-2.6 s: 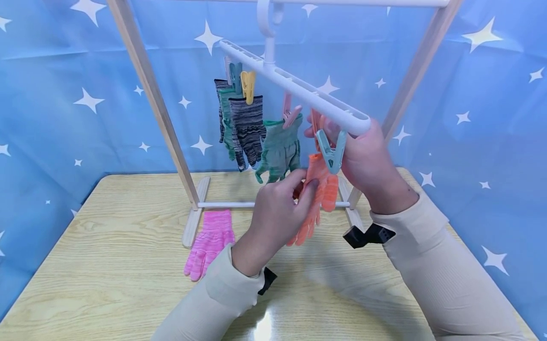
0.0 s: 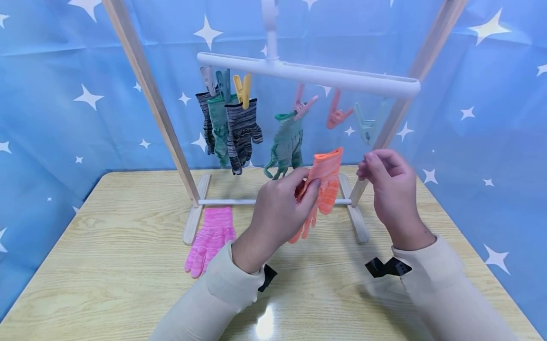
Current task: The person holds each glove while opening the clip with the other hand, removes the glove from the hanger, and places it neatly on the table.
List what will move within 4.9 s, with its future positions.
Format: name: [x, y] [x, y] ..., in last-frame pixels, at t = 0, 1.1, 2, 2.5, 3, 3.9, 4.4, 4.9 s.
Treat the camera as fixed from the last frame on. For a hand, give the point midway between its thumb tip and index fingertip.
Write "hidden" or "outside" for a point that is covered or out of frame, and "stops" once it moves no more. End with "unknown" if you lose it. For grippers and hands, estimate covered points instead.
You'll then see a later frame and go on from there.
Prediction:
orange knit glove: [323, 189] [318, 187] [324, 189] [317, 195] [297, 214] [280, 236] [275, 244] [275, 245]
left hand: [325, 182] [321, 180] [319, 180] [308, 183] [286, 202] [271, 212] [269, 219] [267, 212]
right hand: [373, 156] [368, 170] [361, 187] [358, 193] stops

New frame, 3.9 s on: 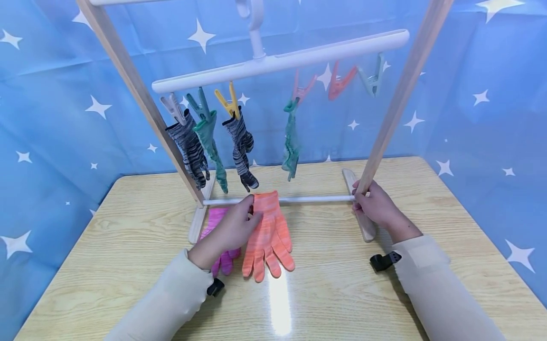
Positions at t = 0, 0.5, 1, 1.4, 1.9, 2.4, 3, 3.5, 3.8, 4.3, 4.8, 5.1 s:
orange knit glove: [268, 235] [266, 243] [268, 244] [270, 245] [270, 248] [271, 248] [273, 248] [277, 252] stops
left hand: [270, 211] [270, 219] [268, 211] [269, 212] [271, 216] [272, 217] [274, 213] [278, 212] [283, 206] [295, 185] [294, 165] [295, 160]

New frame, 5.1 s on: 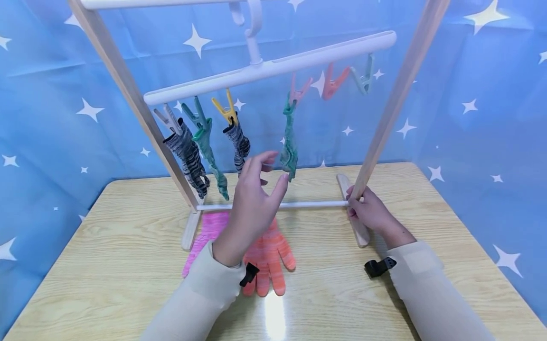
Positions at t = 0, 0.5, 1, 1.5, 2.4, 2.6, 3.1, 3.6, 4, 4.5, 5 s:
green knit glove: [289, 141] [289, 141] [289, 141] [289, 141] [289, 141] [289, 141] [289, 141] [289, 141] [281, 144] [283, 150] [288, 153]
pink clothespin: [297, 91] [297, 91] [297, 91] [297, 91] [297, 91] [297, 91] [297, 91] [297, 91] [297, 91] [297, 91] [293, 109]
left hand: [290, 164] [295, 149] [296, 151] [292, 149] [294, 151] [294, 151] [293, 151] [293, 152] [291, 151] [287, 147] [285, 150]
right hand: [356, 196] [357, 193] [358, 193] [376, 174] [325, 148] [317, 131] [307, 111] [304, 113] [301, 115] [298, 118] [309, 106]

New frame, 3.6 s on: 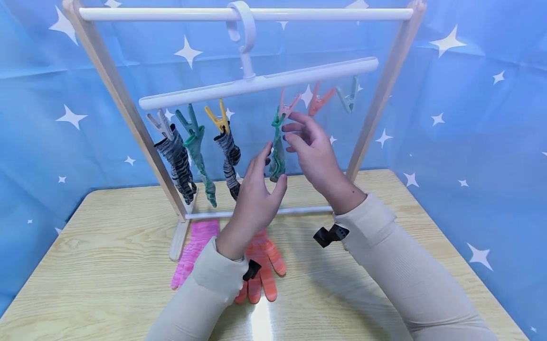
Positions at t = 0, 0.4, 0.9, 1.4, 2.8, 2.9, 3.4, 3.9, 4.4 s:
green knit glove: [277, 149] [273, 151] [275, 157] [279, 160] [282, 161] [283, 161] [286, 165] stops
pink clothespin: [285, 105] [285, 105] [285, 105] [286, 118] stops
right hand: [295, 123] [293, 123] [290, 126] [301, 115] [294, 103] stops

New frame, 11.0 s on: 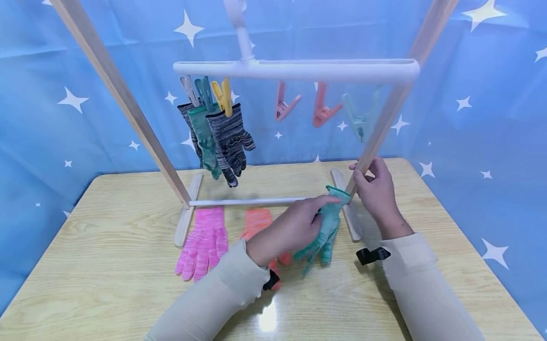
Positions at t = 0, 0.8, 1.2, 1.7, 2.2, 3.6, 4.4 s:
green knit glove: [325, 228] [319, 245] [328, 228] [334, 215] [332, 225] [335, 230] [335, 219]
left hand: [341, 208] [324, 221] [335, 207] [339, 199] [337, 208] [337, 227] [339, 225]
right hand: [364, 163] [354, 159] [353, 148] [344, 142] stops

